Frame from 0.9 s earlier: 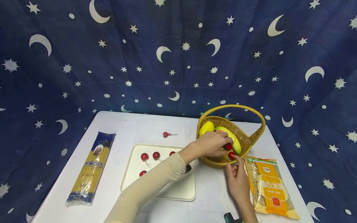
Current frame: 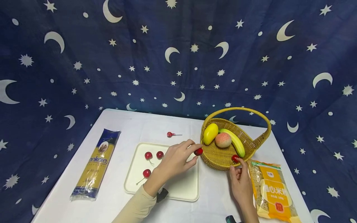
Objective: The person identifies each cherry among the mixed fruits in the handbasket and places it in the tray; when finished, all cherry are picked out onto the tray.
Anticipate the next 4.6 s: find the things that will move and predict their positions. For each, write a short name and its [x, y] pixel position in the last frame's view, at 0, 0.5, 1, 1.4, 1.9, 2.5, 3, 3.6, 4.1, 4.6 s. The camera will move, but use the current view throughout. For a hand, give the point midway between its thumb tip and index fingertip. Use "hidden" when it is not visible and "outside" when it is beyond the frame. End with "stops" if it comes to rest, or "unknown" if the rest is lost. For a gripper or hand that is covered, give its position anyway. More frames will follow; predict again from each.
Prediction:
red cherry with stem: [199, 152] [174, 156] [165, 164] [162, 173] [163, 175] stops
left hand: [201, 152] [176, 156] [166, 165] [163, 174] [164, 174] [172, 171] [198, 161] [229, 153] [238, 156] [238, 158]

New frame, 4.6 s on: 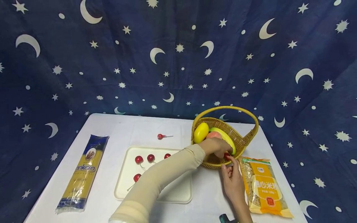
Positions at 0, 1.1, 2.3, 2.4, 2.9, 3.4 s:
red cherry with stem: [227, 156] hidden [210, 149] [207, 148] [181, 146] [170, 151]
left hand: [228, 156] [224, 158] [213, 152] [210, 151] [184, 149] [172, 154]

